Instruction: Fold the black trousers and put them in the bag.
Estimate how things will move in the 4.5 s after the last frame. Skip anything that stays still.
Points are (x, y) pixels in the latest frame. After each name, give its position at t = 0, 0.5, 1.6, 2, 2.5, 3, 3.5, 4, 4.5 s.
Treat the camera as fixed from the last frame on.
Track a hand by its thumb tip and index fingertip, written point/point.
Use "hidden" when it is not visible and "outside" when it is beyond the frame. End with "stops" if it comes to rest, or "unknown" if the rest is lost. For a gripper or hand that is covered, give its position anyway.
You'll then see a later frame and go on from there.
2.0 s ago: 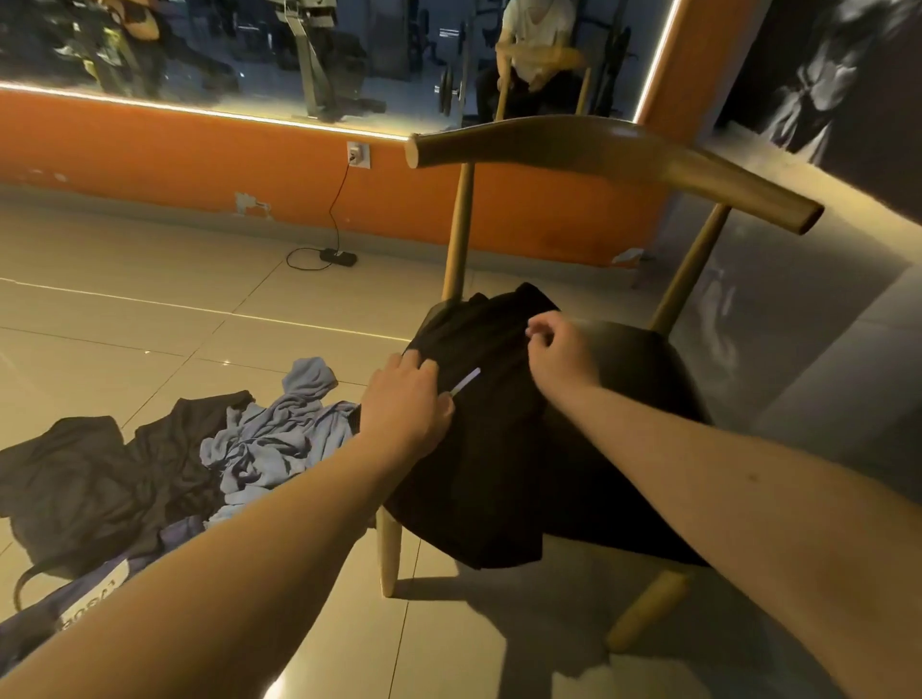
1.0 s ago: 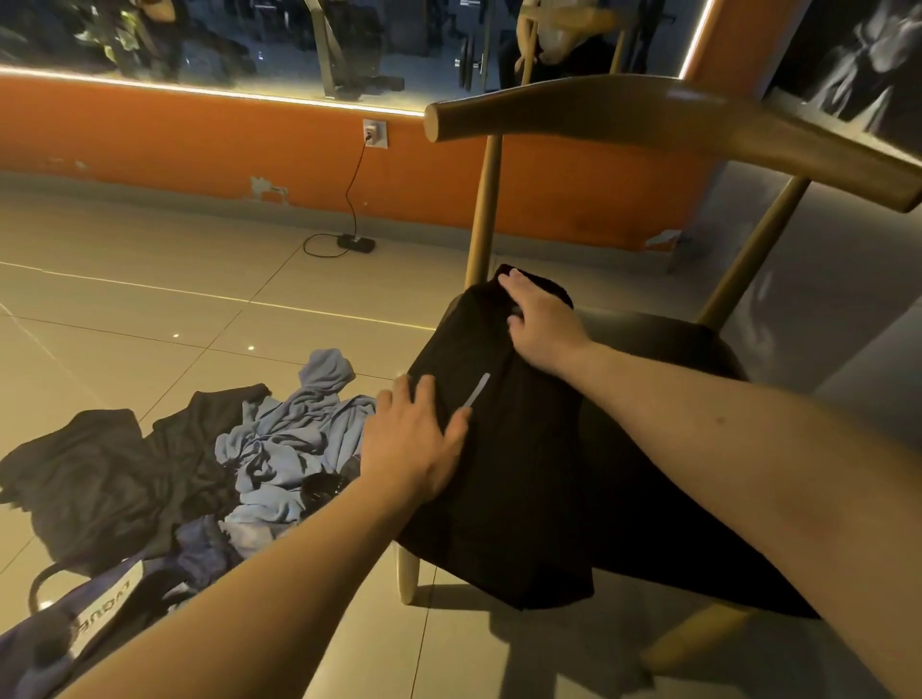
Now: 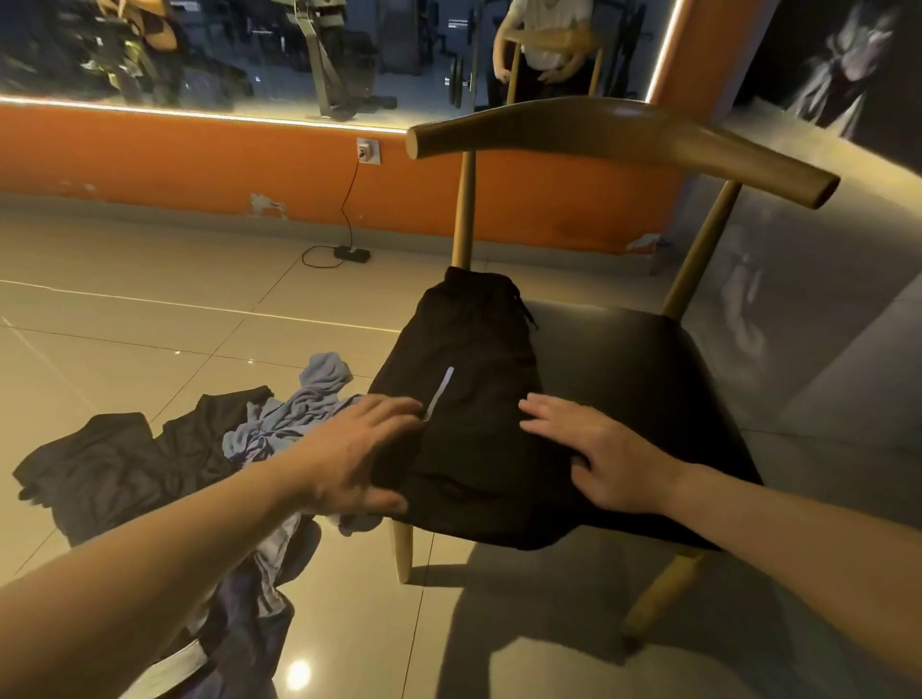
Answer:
black trousers: (464, 411) (465, 401) (507, 399) (503, 400) (505, 389) (500, 378) (514, 376) (509, 382) (496, 390)
left hand: (410, 495)/(421, 417) (430, 450)/(434, 412) (475, 334)/(471, 349) (467, 309)/(451, 303) (489, 439)/(481, 441) (396, 358)/(393, 359) (498, 379)/(503, 350) (484, 370)/(473, 334) (482, 376)/(471, 341)
right hand: (572, 457)/(521, 417) (531, 450)/(514, 419) (579, 346)/(565, 366) (561, 351)/(546, 360) (572, 359)/(557, 367) (579, 371)/(572, 382) (552, 316)/(566, 317) (572, 335)/(585, 290) (533, 342)/(539, 339)

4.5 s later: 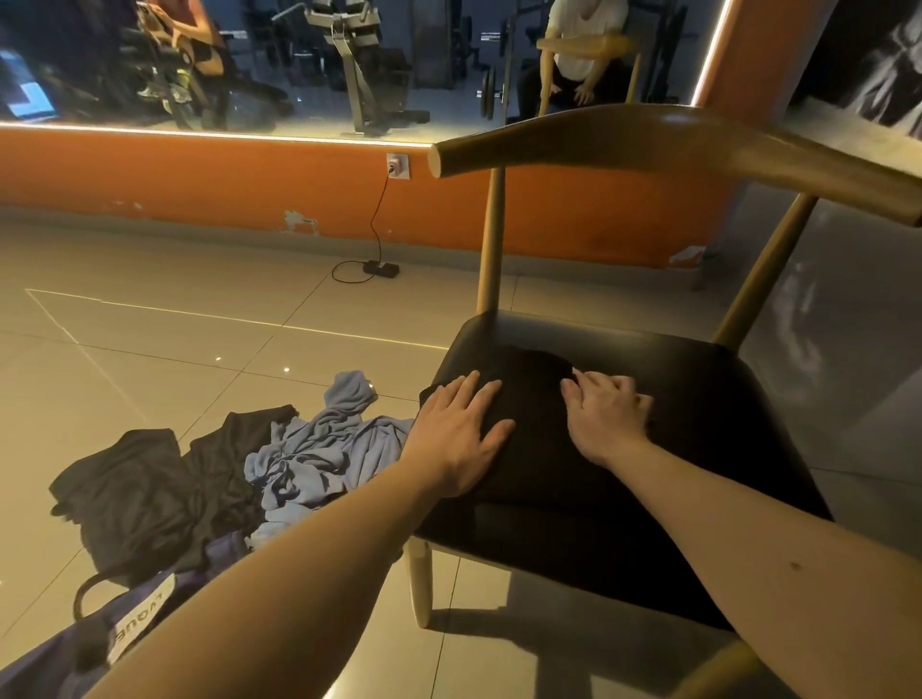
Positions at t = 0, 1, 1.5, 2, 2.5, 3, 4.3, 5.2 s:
black trousers: (526, 432) (546, 489) (433, 589) (172, 671) outside (166, 674) outside outside
blue duffel bag: (122, 623) (122, 623) (122, 623) (122, 623) (122, 623) outside outside outside
left hand: (510, 417)/(498, 376) (522, 451)/(469, 454) (360, 551)/(356, 531) (113, 623)/(118, 621) (127, 655)/(131, 676) outside outside (58, 694)/(73, 672)
right hand: (568, 378)/(574, 372) (590, 446)/(588, 464) (481, 528)/(475, 526) (192, 612)/(224, 585) outside/(179, 647) (153, 626)/(191, 599) outside/(139, 697) outside/(91, 690)

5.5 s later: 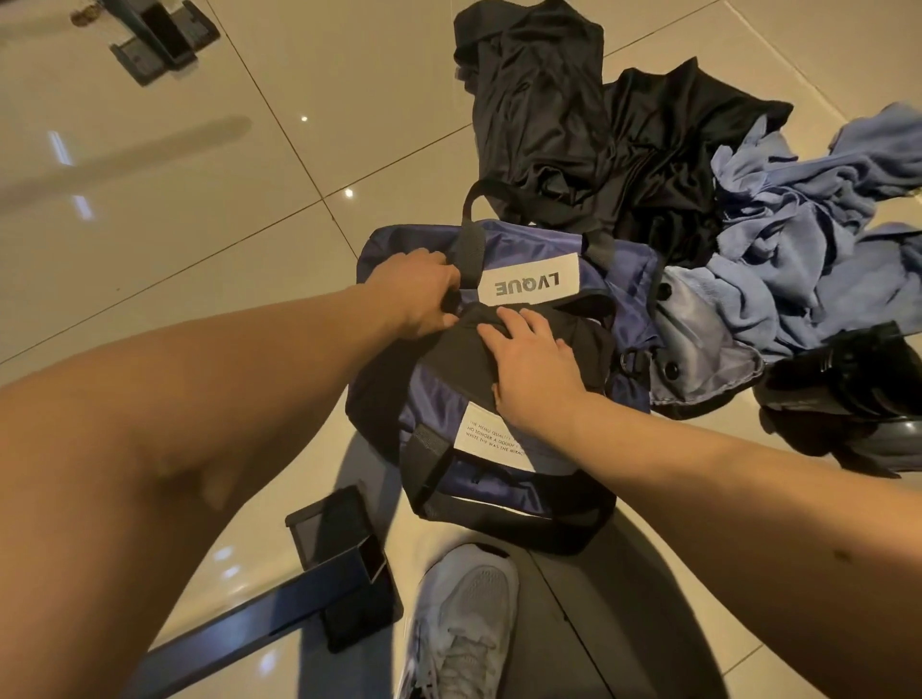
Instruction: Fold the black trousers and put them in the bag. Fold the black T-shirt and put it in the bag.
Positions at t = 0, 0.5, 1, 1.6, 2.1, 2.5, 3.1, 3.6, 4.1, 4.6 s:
black trousers: (490, 357) (487, 370) (473, 327) (495, 342) hidden hidden hidden hidden hidden hidden
black T-shirt: (667, 156) (667, 156) (667, 156) (667, 156) (667, 156) (667, 156) (693, 129) (902, 57) hidden outside
blue duffel bag: (497, 375) (501, 377) (493, 372) (494, 371) (484, 369) (506, 373) (485, 353) stops
left hand: (462, 310)/(455, 285) (452, 302)/(453, 283) (432, 238)/(429, 242) (443, 317)/(437, 304) (446, 332)/(433, 333) (594, 206)/(585, 207) (686, 142)/(680, 154) unknown
right hand: (496, 386)/(484, 317) (502, 395)/(481, 334) (472, 327)/(457, 285) (475, 370)/(488, 324) (523, 370)/(539, 320) (690, 246)/(679, 229) (749, 141)/(730, 153) unknown

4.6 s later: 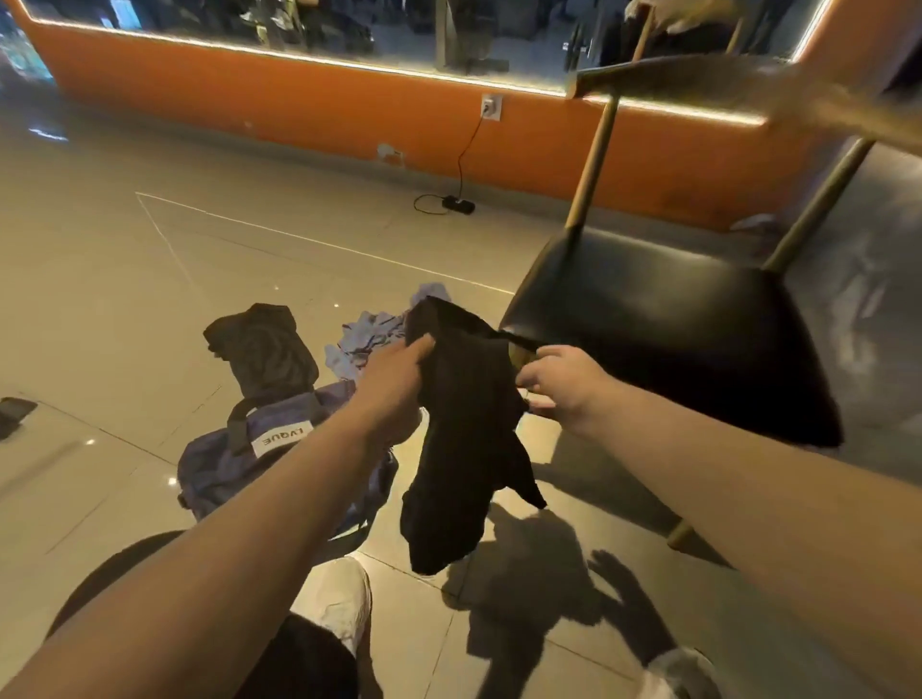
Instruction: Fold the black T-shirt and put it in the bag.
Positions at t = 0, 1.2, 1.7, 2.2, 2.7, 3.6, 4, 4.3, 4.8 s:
black T-shirt: (464, 432) (427, 401) (427, 384) (439, 414) (438, 393) (467, 415) (457, 406) (450, 398) (448, 423)
left hand: (431, 337)/(445, 344) (438, 332)/(419, 321) (400, 304)/(410, 302) (393, 327)/(394, 342) (363, 299)/(361, 323) (380, 313)/(388, 326) (423, 386)/(420, 370) (414, 371)/(407, 384) (388, 305)/(399, 318)
right hand: (516, 385)/(523, 359) (424, 273)/(416, 271) (467, 354)/(460, 334) (502, 309)/(490, 322) (503, 288)/(491, 305) (485, 284)/(466, 306) (470, 259)/(448, 279) (475, 252)/(454, 270) (497, 332)/(502, 336)

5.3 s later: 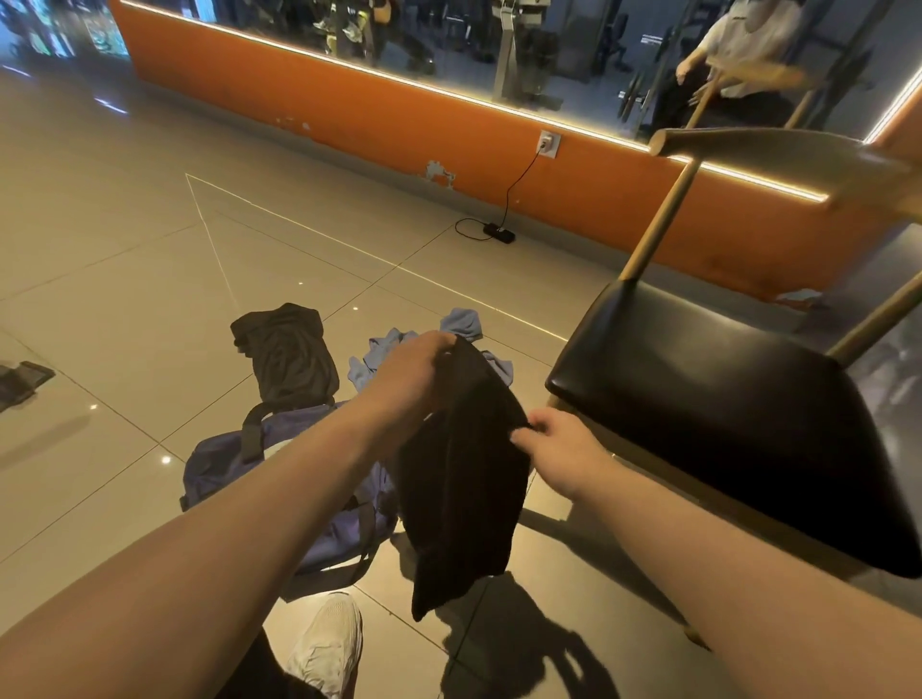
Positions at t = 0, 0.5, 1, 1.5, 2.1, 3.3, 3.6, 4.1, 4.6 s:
black T-shirt: (464, 476) (478, 487) (480, 462) (446, 477) (459, 460) (477, 452) (467, 462) (466, 455) (447, 447)
left hand: (456, 340)/(470, 352) (451, 409)/(448, 382) (440, 382)/(444, 396) (437, 366)/(449, 371) (431, 372)/(422, 374) (433, 339)/(440, 350) (436, 312)/(444, 325) (456, 325)/(477, 340) (406, 306)/(433, 315)
right hand: (513, 430)/(506, 434) (521, 355)/(501, 364) (551, 346)/(538, 354) (482, 459)/(492, 429) (530, 374)/(512, 376) (566, 377)/(553, 385) (494, 438)/(550, 390) (493, 474)/(512, 432) (540, 430)/(531, 421)

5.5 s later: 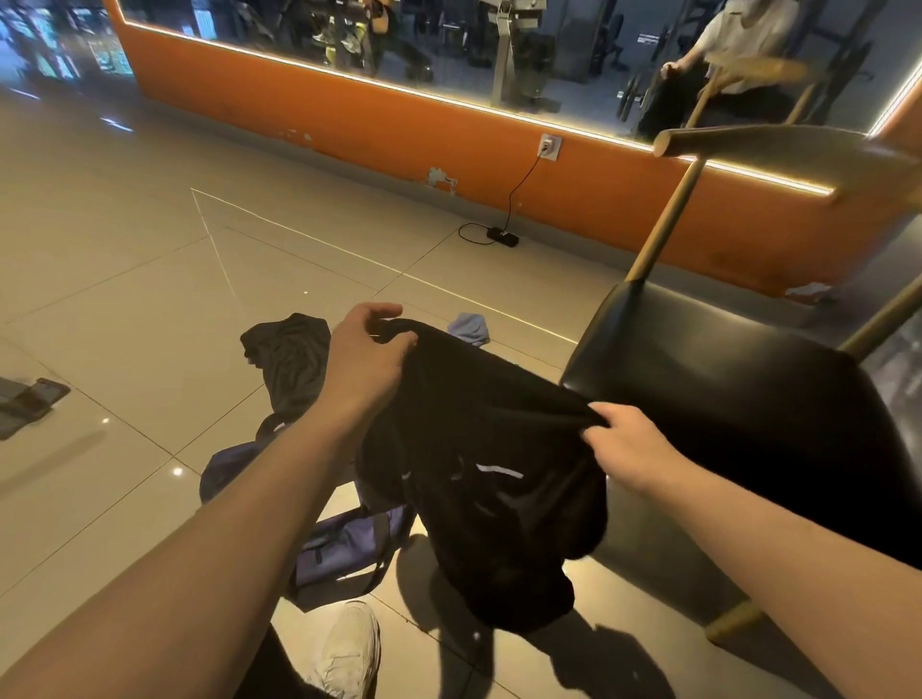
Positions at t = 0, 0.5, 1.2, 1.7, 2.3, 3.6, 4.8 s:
black T-shirt: (487, 468) (482, 448) (470, 459) (483, 461) (484, 473) (660, 518) (740, 405)
left hand: (407, 330)/(398, 303) (417, 316)/(420, 337) (427, 316)/(433, 357) (437, 320)/(441, 363) (437, 319)/(434, 362) (493, 314)/(496, 308) (656, 259)/(646, 263)
right hand: (587, 432)/(569, 438) (599, 391)/(591, 412) (592, 422)/(578, 423) (621, 417)/(594, 412) (575, 507)/(579, 475) (883, 465)/(906, 445) outside

